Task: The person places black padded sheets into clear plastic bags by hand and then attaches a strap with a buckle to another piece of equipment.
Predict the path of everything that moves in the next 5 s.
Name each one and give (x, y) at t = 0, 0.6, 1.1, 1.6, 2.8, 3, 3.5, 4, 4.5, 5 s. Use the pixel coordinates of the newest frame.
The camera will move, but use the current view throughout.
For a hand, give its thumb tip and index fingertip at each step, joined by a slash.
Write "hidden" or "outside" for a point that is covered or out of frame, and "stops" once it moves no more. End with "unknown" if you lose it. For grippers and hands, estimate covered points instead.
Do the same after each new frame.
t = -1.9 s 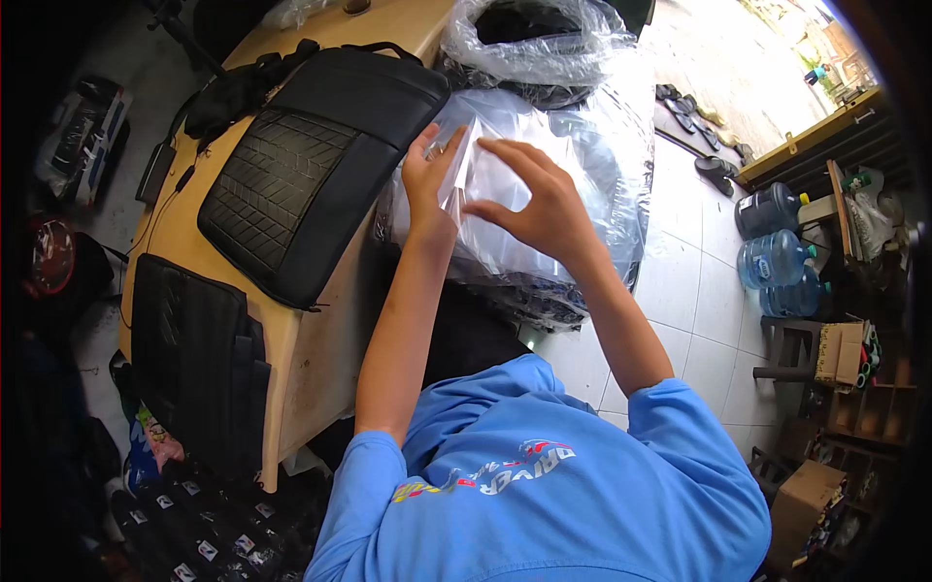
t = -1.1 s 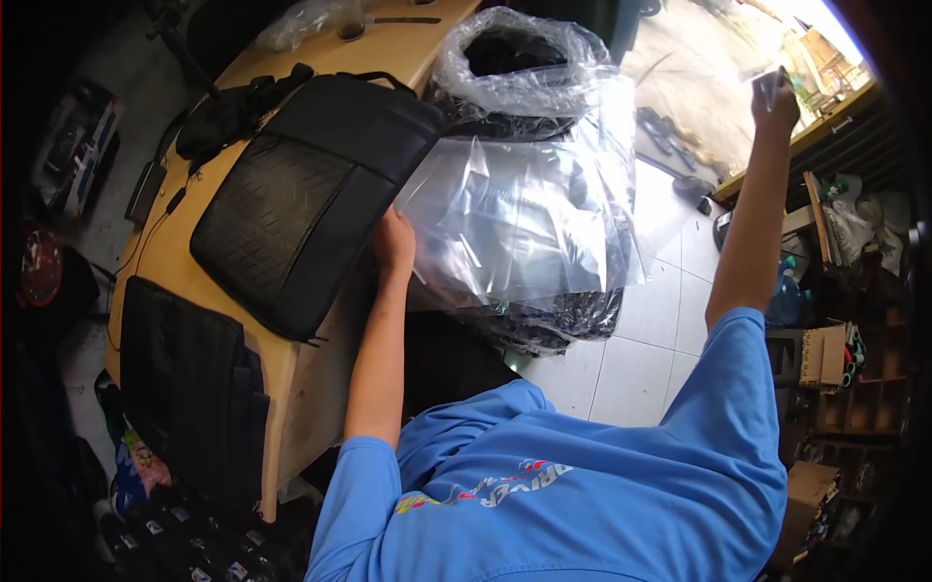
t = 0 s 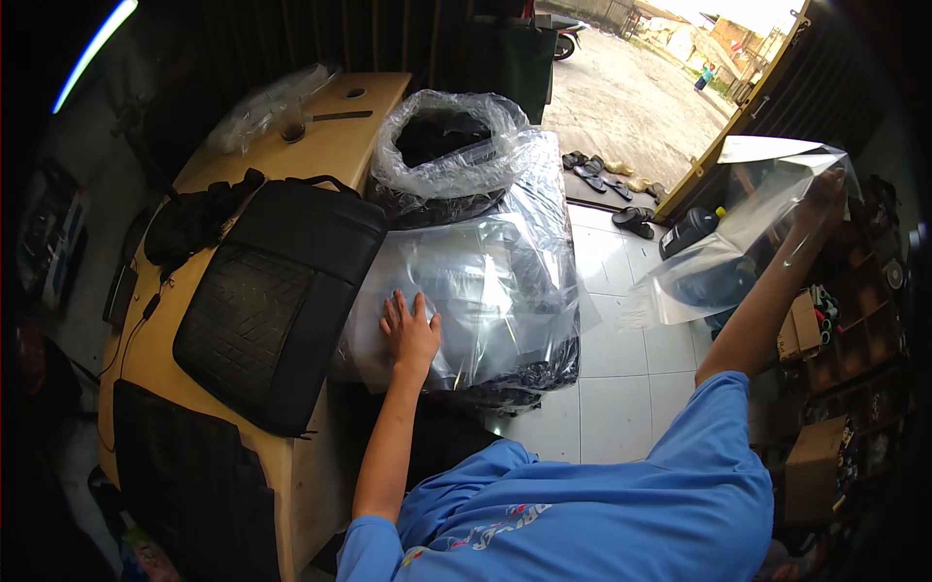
clear plastic bag: (743, 233) (741, 211) (389, 262) (296, 451) hidden hidden (162, 517) (173, 502) (169, 526) (169, 501)
left hand: (434, 314)/(416, 290) (430, 304)/(409, 284) (233, 340)/(317, 305) (205, 441)/(210, 423) unknown
right hand: (836, 180)/(835, 170) (784, 107)/(767, 86) (366, 438)/(314, 433) (331, 535)/(280, 543) unknown

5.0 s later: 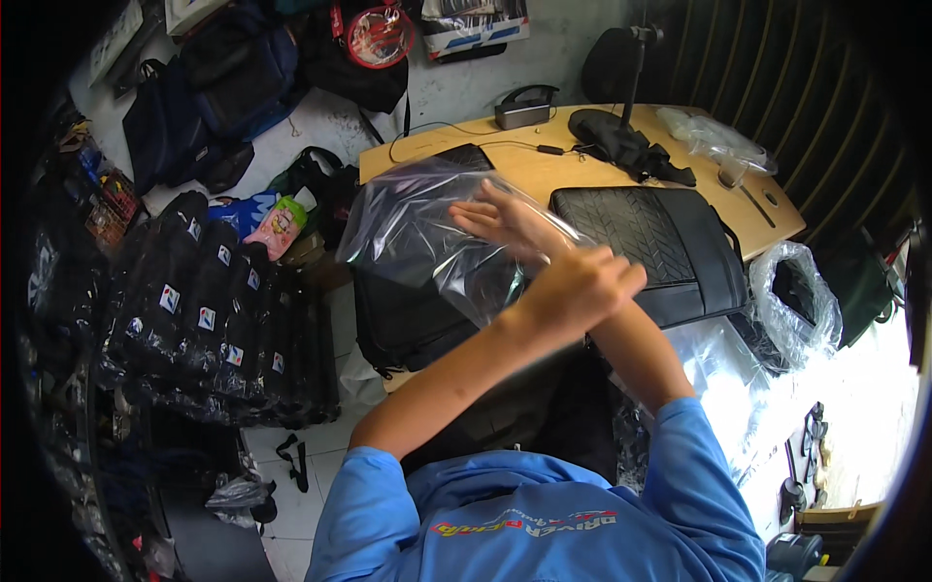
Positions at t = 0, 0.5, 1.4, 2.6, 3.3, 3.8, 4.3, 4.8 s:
clear plastic bag: (444, 233) (467, 233) (494, 199) (524, 202) (509, 200) (495, 193) (506, 197) (518, 206)
black padded seat cover with chevron stitching: (651, 247) (651, 247) (651, 247) (649, 259) (735, 374) (630, 338) (610, 350) (607, 359)
left hand: (613, 282)/(620, 276) (638, 292)/(652, 279) (592, 251)/(605, 237) (548, 214)/(549, 205) (546, 207)/(545, 200) (552, 225)/(552, 213) (529, 243)/(541, 234) (562, 253)/(577, 239)
right hand: (488, 175)/(471, 188) (496, 169)/(500, 170) (519, 237)/(514, 221) (723, 256)/(725, 259) (839, 402)/(831, 400) (758, 357)/(747, 349) (723, 383)/(703, 368) (712, 380)/(704, 353)

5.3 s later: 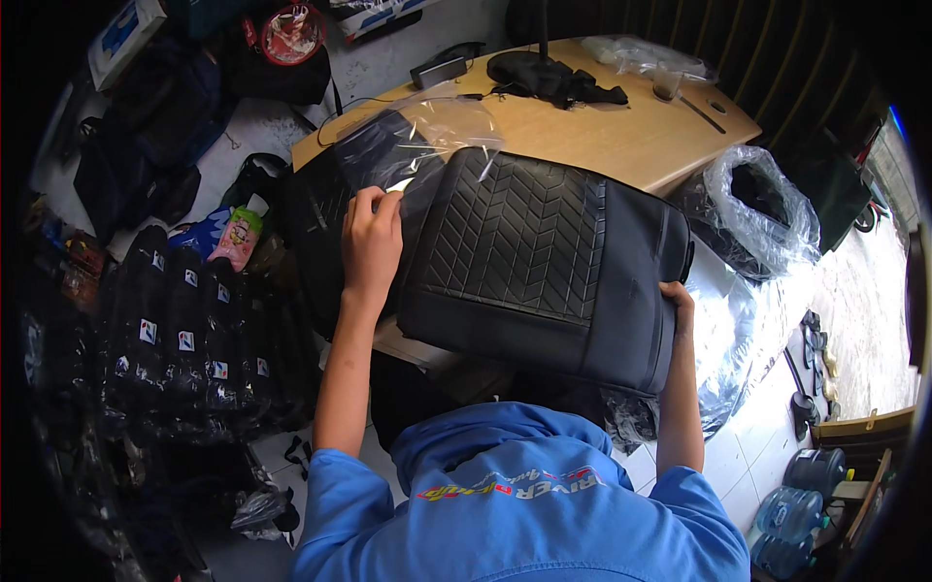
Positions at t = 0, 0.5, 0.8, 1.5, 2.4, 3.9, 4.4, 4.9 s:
clear plastic bag: (415, 143) (416, 160) (414, 157) (411, 143) (417, 147) (397, 151) (405, 144) (394, 162)
black padded seat cover with chevron stitching: (546, 265) (570, 240) (571, 259) (557, 277) (559, 287) (593, 177) (586, 163) (586, 163)
left hand: (396, 203)/(401, 178) (415, 225)/(401, 203) (415, 206)/(406, 195) (429, 190)/(421, 174) (433, 192)/(435, 178) (325, 181)/(325, 179) (333, 158)/(330, 154) (353, 195)/(349, 192)
right hand: (665, 283)/(641, 276) (671, 280)/(652, 272) (680, 293)/(660, 284) (652, 280)/(638, 270) (677, 294)/(652, 274) (683, 174)/(689, 183) (470, 199)/(454, 190) (454, 158)/(462, 146)

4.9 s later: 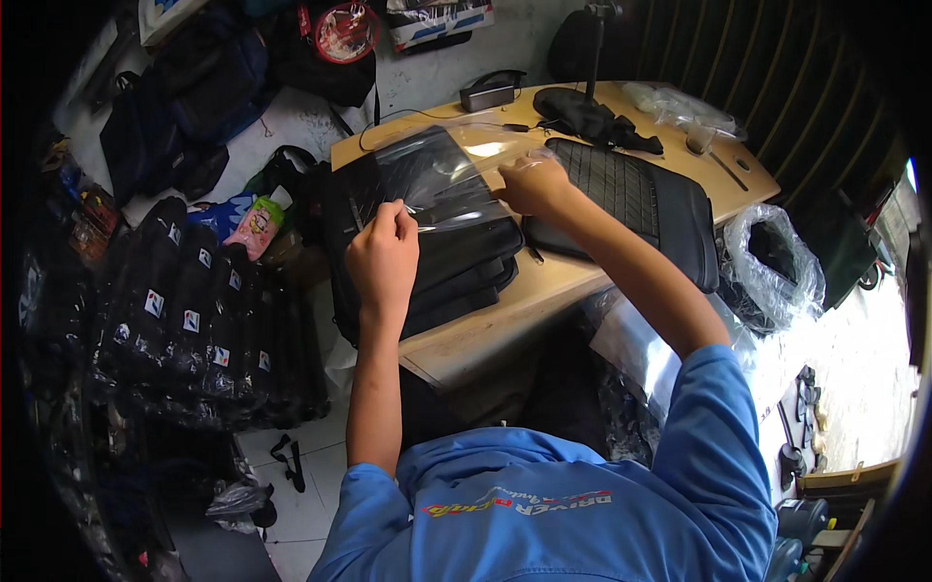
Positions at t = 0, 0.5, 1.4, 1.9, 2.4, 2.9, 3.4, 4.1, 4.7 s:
clear plastic bag: (444, 178) (475, 185) (514, 194) (537, 195) (552, 190) (556, 193) (566, 192) (553, 184) (557, 176)
black padded seat cover with chevron stitching: (626, 208) (626, 208) (626, 208) (626, 208) (626, 208) (626, 208) (626, 208) (623, 213) (789, 232)
left hand: (403, 203)/(399, 200) (391, 215)/(392, 219) (436, 223)/(435, 226) (514, 271)/(519, 270) (525, 270)/(530, 272) (540, 276)/(544, 278) (522, 261)/(523, 259) (528, 246)/(521, 250) (544, 225)/(542, 223)
right hand: (500, 183)/(507, 172) (575, 210)/(568, 200) (608, 217)/(616, 194) (653, 203)/(657, 200) (661, 195)/(667, 183) (662, 198)/(663, 187) (673, 209)/(675, 170) (699, 233)/(689, 244) (870, 275)/(870, 256)

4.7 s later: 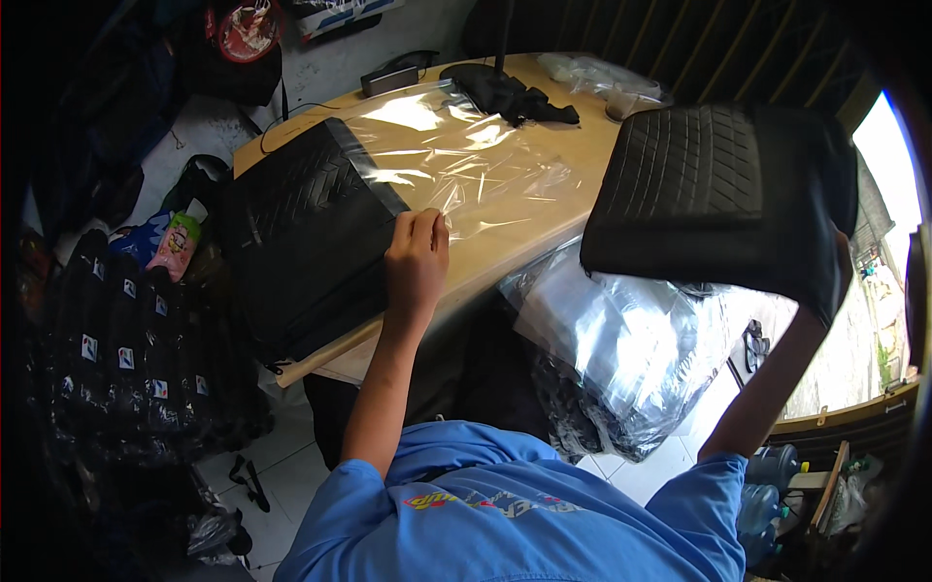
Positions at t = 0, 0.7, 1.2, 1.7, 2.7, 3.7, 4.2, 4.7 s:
clear plastic bag: (451, 160) (448, 157) (450, 158) (450, 158) (459, 164) (463, 165) (496, 160) (431, 162)
black padded seat cover with chevron stitching: (721, 196) (608, 299) (583, 264) (589, 245) (579, 269) (590, 281) (584, 272) (577, 259)
left hand: (442, 215)/(440, 213) (461, 230)/(459, 224) (463, 248)/(466, 232) (461, 245)/(462, 234) (448, 259)/(454, 246) (437, 259)/(446, 244) (501, 192)/(510, 180) (570, 149)/(557, 152)
right hand: (817, 236)/(815, 217) (696, 296)/(708, 284) (688, 301)/(669, 293) (679, 308)/(664, 304) (663, 328)/(649, 319) (658, 345)/(660, 333) (641, 337)/(643, 318) (641, 317)/(640, 297)

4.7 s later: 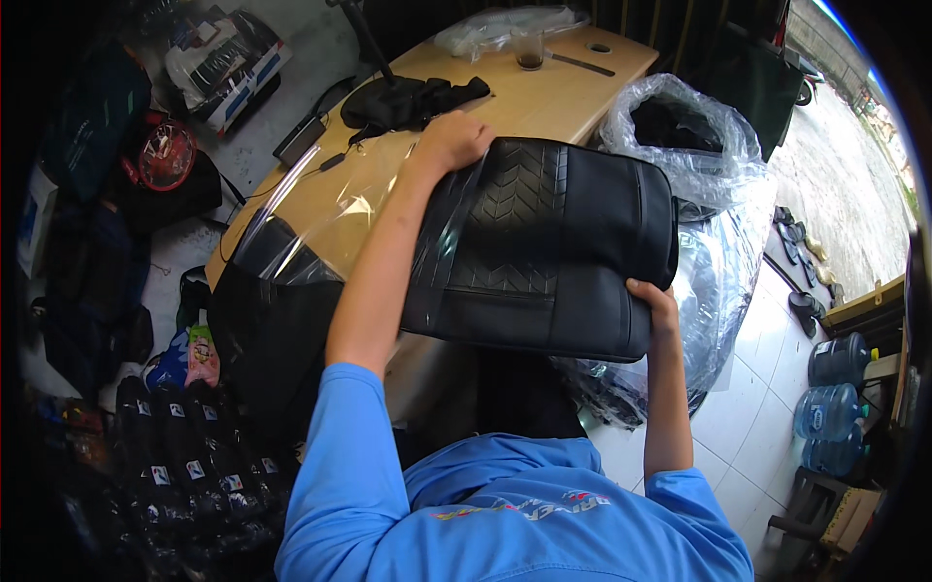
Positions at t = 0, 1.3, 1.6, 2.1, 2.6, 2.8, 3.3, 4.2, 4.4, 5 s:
clear plastic bag: (357, 211) (362, 199) (367, 194) (391, 191) (389, 193) (386, 184) (342, 193) (319, 126) (322, 116) (322, 133)
black padded seat cover with chevron stitching: (539, 244) (531, 240) (533, 241) (581, 235) (562, 241) (558, 241) (557, 213) (549, 172) (555, 168) (564, 171)
left hand: (487, 128)/(478, 136) (502, 139)/(501, 127) (483, 134)/(485, 129) (471, 138)/(462, 126) (410, 211)/(417, 203) (426, 215)/(431, 208) (436, 188)/(402, 177) (406, 108)/(357, 56) (390, 100)/(347, 52) (369, 119)/(342, 72)
right hand: (632, 282)/(628, 255) (598, 277)/(595, 243) (594, 283)/(589, 246) (652, 267)/(634, 243) (642, 281)/(622, 259) (629, 286)/(625, 257) (661, 277)/(653, 271) (669, 289)/(640, 261) (674, 295)/(641, 261) (701, 285)/(675, 247)

